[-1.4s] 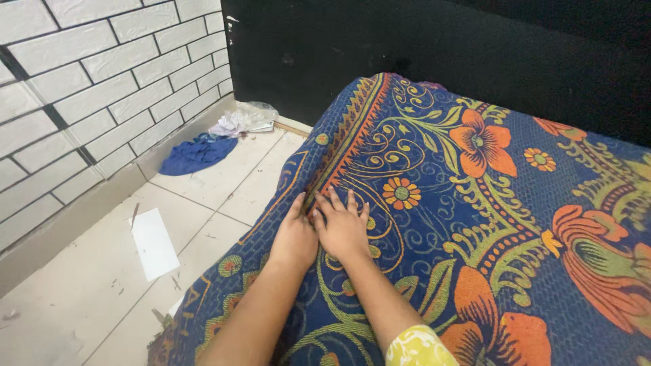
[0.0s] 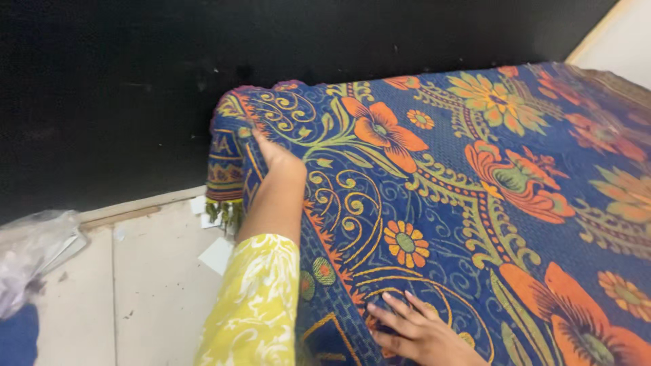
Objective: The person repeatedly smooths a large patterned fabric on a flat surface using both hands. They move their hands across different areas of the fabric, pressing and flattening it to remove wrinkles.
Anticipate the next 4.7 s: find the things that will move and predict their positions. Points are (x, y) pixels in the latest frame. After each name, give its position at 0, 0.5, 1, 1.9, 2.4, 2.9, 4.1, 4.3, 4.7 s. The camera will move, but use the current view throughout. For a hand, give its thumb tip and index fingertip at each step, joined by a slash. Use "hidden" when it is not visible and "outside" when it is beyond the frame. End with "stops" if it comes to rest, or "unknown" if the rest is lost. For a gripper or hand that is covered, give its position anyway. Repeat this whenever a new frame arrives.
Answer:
blue floral patterned bedsheet: (478, 193) (530, 211) (543, 214) (475, 172) (471, 186) (483, 187) (463, 153) (466, 156) (468, 161)
left hand: (296, 163)/(280, 137) (327, 178)/(310, 173) (354, 277)/(342, 244) (282, 136)/(284, 112) (261, 102)/(247, 104) (280, 100)/(268, 91) (313, 217)/(335, 200) (296, 194)/(315, 181) (314, 195)/(324, 174)
right hand: (397, 350)/(374, 330) (391, 361)/(386, 297) (386, 329)/(394, 282) (412, 279)/(450, 249) (410, 259)/(444, 240) (380, 265)/(407, 234) (358, 257)/(371, 225) (357, 260)/(372, 224) (346, 245)/(371, 228)

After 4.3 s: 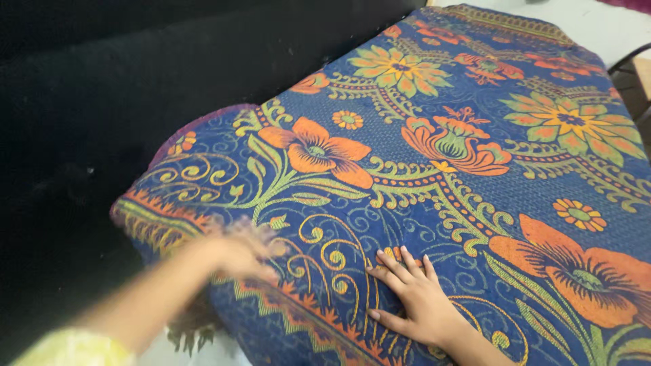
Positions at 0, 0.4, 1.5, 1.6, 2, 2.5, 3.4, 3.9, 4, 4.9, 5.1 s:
blue floral patterned bedsheet: (427, 163) (431, 167) (426, 159) (423, 159) (408, 149) (387, 140) (363, 118) (385, 121) (403, 125) (432, 149) (432, 149)
left hand: (275, 281)/(285, 249) (292, 268)/(289, 233) (244, 251)/(217, 205) (244, 250)/(217, 204) (246, 250)/(222, 203) (225, 170)/(221, 138) (237, 160)/(215, 150) (233, 154)/(213, 151) (232, 155)/(211, 151) (425, 206)/(417, 179) (346, 160)/(329, 141)
right hand: (374, 318)/(368, 269) (355, 310)/(368, 271) (271, 272)/(277, 231) (271, 272)/(277, 231) (273, 274)/(277, 233) (257, 196)/(267, 168) (238, 136)/(250, 123) (304, 147)/(315, 138) (387, 177)/(408, 159) (446, 217)/(469, 206) (443, 216)/(469, 205)

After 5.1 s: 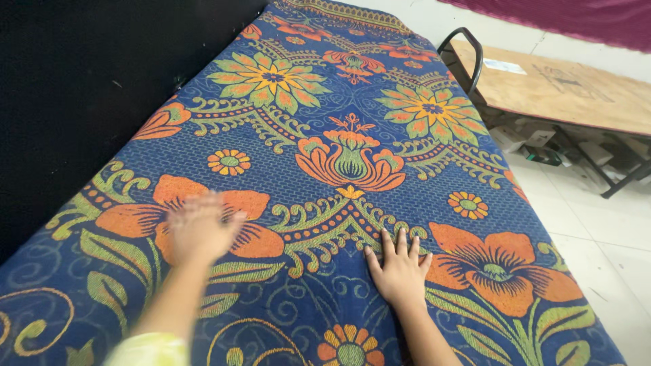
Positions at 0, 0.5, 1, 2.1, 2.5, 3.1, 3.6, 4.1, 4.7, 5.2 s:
left hand: (242, 218)/(211, 196) (329, 247)/(304, 210) (223, 245)/(201, 213) (223, 244)/(202, 216) (293, 242)/(261, 208) (219, 272)/(191, 241) (283, 365)/(272, 279) outside/(268, 284) (272, 362)/(266, 286) (202, 208)/(157, 213)
right hand: (367, 251)/(386, 228) (365, 250)/(386, 228) (366, 252)/(386, 230) (356, 232)/(371, 211) (357, 227)/(382, 206) (350, 249)/(360, 229) (360, 359)/(382, 278) (378, 353)/(392, 271) (362, 253)/(368, 217) (403, 270)/(410, 213)

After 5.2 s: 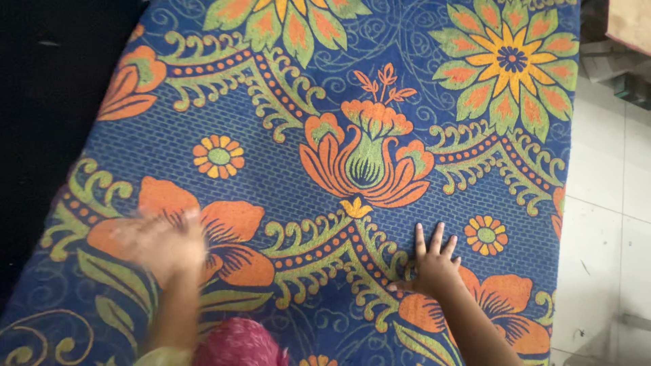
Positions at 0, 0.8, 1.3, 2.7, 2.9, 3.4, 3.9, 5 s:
left hand: (192, 213)/(146, 214) (400, 278)/(365, 268) (405, 272)/(364, 266) (430, 246)/(393, 254) (431, 239)/(397, 254) (433, 239)/(398, 256) (428, 245)/(396, 263) (262, 234)/(272, 280)
right hand: (390, 292)/(420, 224) (397, 278)/(410, 227) (448, 225)/(453, 193) (450, 226)/(452, 193) (450, 218)/(445, 186) (461, 149)/(449, 121) (463, 139)/(446, 108) (372, 25)/outside

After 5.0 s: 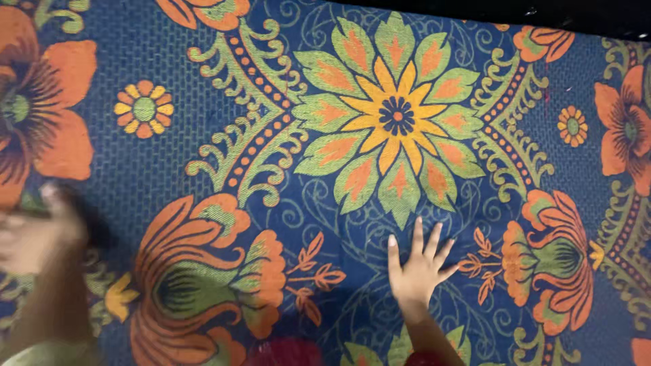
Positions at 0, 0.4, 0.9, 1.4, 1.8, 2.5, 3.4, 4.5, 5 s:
left hand: (50, 186)/outside (391, 150)/(369, 102) (418, 153)/(396, 108) (260, 186)/(211, 160) (372, 255)/(357, 216) (357, 265)/(323, 230) (455, 123)/(419, 97) (507, 219)/(483, 184) (464, 254)/(443, 218)
right hand: (390, 240)/(420, 219) (387, 246)/(420, 224) (386, 249)/(418, 227) (396, 250)/(419, 225) (396, 249)/(420, 226) (400, 172)/(400, 143) (540, 209)/(554, 189) (541, 213)/(553, 189) (524, 240)/(536, 203)

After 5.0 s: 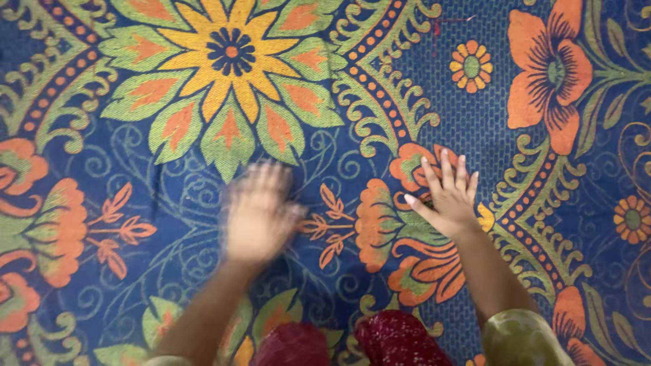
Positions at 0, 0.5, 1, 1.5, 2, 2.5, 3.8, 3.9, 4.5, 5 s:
left hand: (301, 209)/(281, 169) (293, 220)/(250, 184) (136, 276)/(114, 253) (245, 352)/(231, 304) (238, 357)/(226, 308) (276, 297)/(234, 270) (569, 298)/(543, 251) (570, 299)/(542, 252) (526, 270)/(503, 229) (531, 131)/(498, 104)
right hand: (406, 200)/(426, 158) (397, 215)/(425, 184) (233, 271)/(228, 239) (311, 299)/(326, 262) (376, 304)/(393, 276) (462, 306)/(480, 282) outside outside (644, 288)/outside (636, 291)/outside

